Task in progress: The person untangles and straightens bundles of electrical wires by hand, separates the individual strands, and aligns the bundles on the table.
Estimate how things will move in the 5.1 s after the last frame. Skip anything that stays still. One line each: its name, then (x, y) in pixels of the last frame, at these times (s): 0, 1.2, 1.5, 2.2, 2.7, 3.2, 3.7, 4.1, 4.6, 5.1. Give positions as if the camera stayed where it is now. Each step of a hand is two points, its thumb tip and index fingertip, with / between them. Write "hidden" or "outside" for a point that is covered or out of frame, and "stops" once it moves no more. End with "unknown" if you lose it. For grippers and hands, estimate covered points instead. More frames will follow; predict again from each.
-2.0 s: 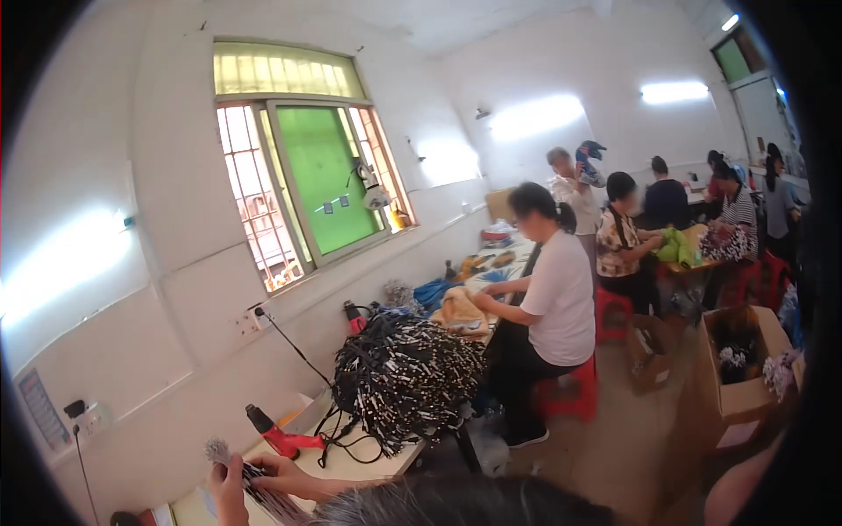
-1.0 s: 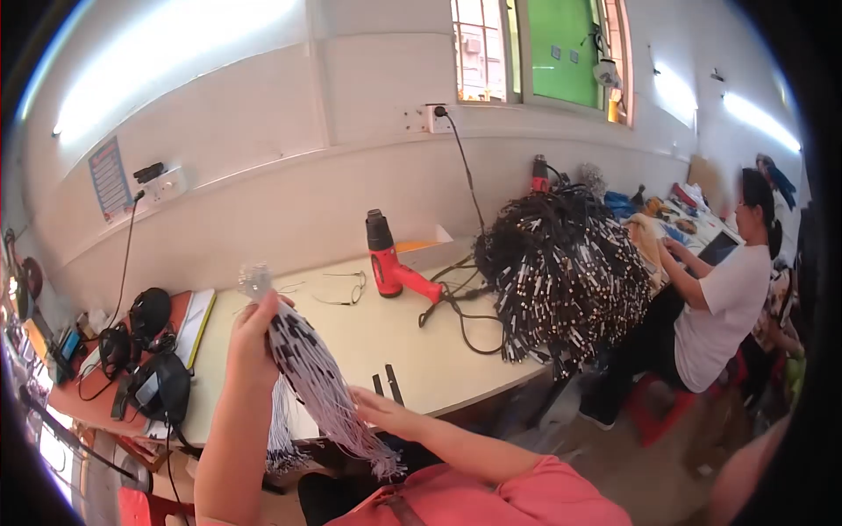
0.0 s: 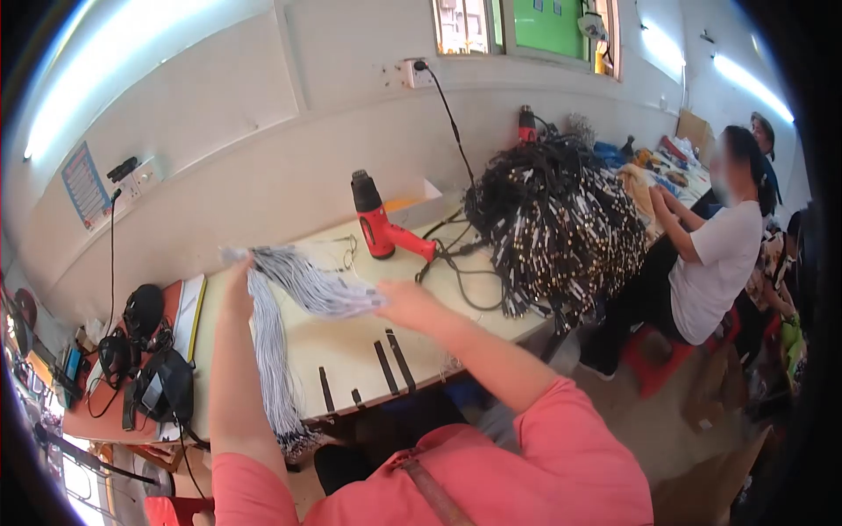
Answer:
white wire bundle with scattered black sleeves: (329, 292) (360, 336) stops
left hand: (244, 265)/(247, 265) (304, 465)/(262, 420) (292, 502)/(243, 460) outside/(226, 498) (175, 522)/(83, 442) (294, 522)/(235, 468) outside/(231, 511) outside/(235, 506) outside/(281, 518) outside/(265, 486)

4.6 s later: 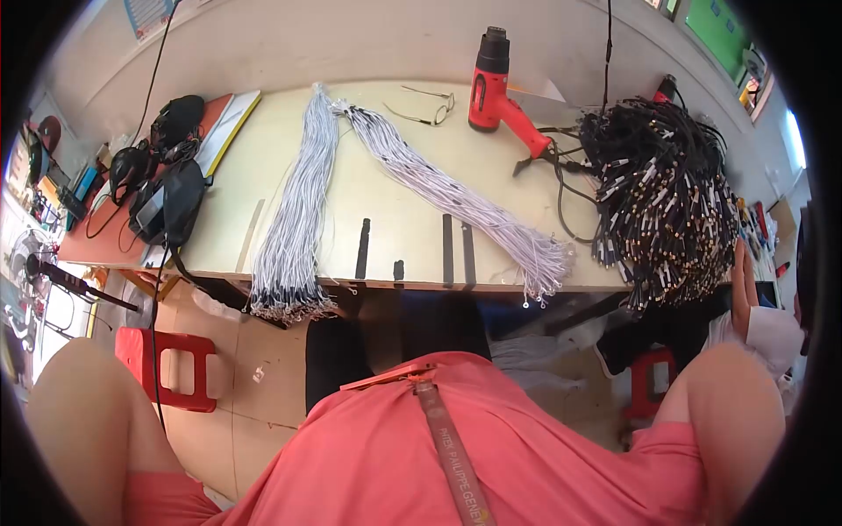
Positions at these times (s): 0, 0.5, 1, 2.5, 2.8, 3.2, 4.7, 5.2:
white wire bundle with scattered black sleeves: (450, 197) (450, 197) (450, 197) (388, 151) (386, 139) (381, 160) (361, 109) (374, 26)
bluish-white wire bundle with dark ends: (304, 197) (304, 197) (304, 197) (251, 184) (251, 190) (251, 181) (232, 187) (232, 187)

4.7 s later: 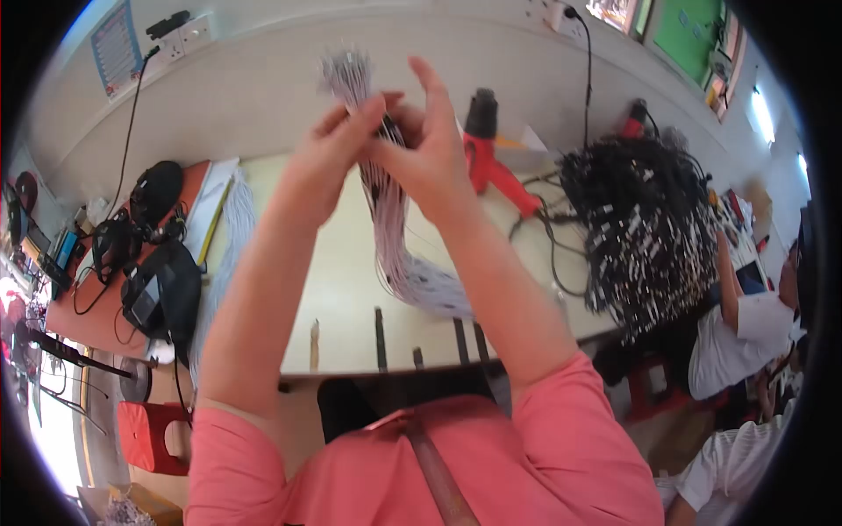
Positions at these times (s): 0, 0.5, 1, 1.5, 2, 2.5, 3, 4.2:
white wire bundle with scattered black sleeves: (392, 243) (523, 348) (431, 391) (349, 420) (471, 347) (462, 331) (440, 369) (390, 298)
right hand: (363, 145)/(408, 69) (466, 372)/(450, 323) unknown

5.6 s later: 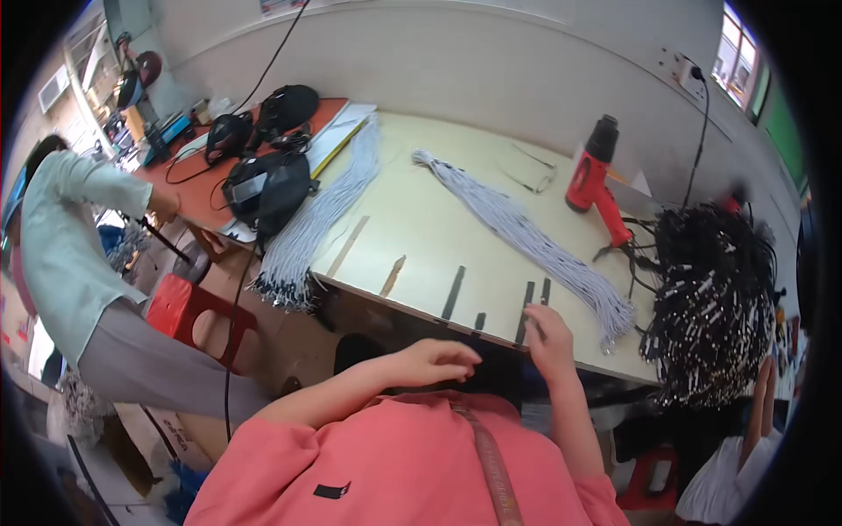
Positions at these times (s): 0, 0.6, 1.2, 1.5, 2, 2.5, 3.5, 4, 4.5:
white wire bundle with scattered black sleeves: (524, 234) (526, 233) (501, 260) (497, 266) (593, 230) (712, 381) (680, 398) (680, 356) (683, 360)
left hand: (463, 368)/(477, 358) (461, 217)/(459, 218) (437, 159)/(427, 169) (451, 158)/(429, 156) (581, 85)/(595, 94) (745, 333)/(748, 313) (722, 358)/(734, 326) (774, 325)/(779, 302) (769, 292)/(772, 253)
right hand: (531, 324)/(532, 312) (552, 271)/(568, 253) (526, 301)/(539, 290) (524, 303)/(537, 290) (587, 359)/(604, 342) (621, 429)/(638, 407) (678, 409)/(683, 403) (580, 402)/(587, 389) (648, 428)/(650, 423)

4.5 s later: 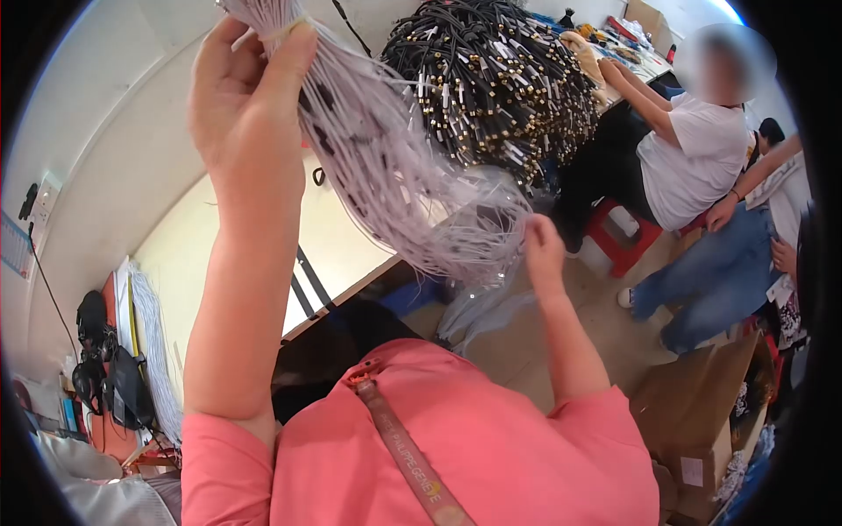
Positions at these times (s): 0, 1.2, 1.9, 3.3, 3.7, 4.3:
white wire bundle with scattered black sleeves: (388, 184) (331, 174) (286, 198) (254, 252) (252, 217) (235, 224)
left hand: (300, 28)/(275, 6) (220, 13)/(171, 15) (145, 37)/(117, 41) (168, 124)/(163, 81) (154, 89)/(152, 57) (146, 90)/(147, 53)
right hand: (513, 237)/(511, 230) (457, 278)/(454, 266) (396, 293)/(393, 280) (300, 202)/(295, 189) (363, 292)/(353, 271) (278, 171)/(277, 161)

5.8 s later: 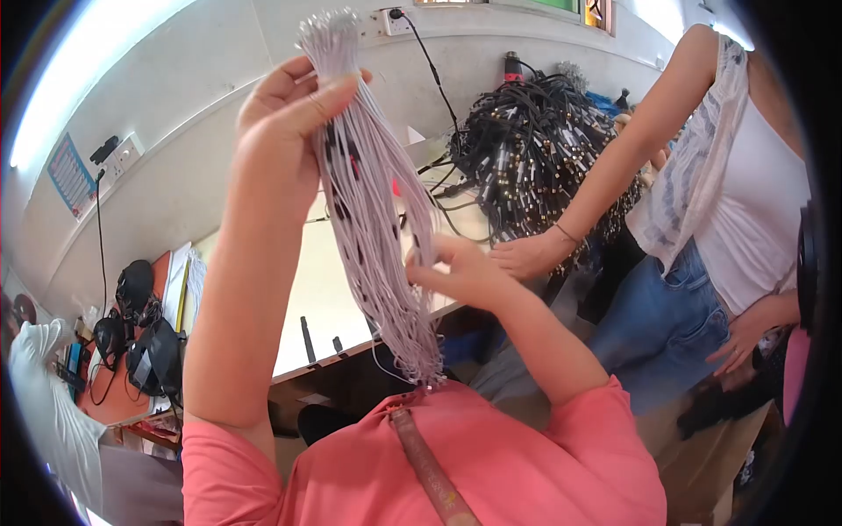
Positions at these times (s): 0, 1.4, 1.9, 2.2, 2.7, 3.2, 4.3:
white wire bundle with scattered black sleeves: (375, 224) (359, 234) (382, 228) (423, 221) (385, 252) (381, 260) (378, 262)
left hand: (341, 83)/(334, 57) (323, 102)/(317, 83) (357, 119)/(328, 102) (333, 141)/(314, 121) (347, 151)/(350, 145) (355, 152)/(366, 161) (370, 155)/(376, 165)
right hand: (410, 278)/(410, 271) (442, 275)/(439, 257) (369, 245)/(395, 180) (411, 212)/(396, 174) (402, 211)/(389, 184) (406, 201)/(391, 186) (409, 213)/(405, 207)

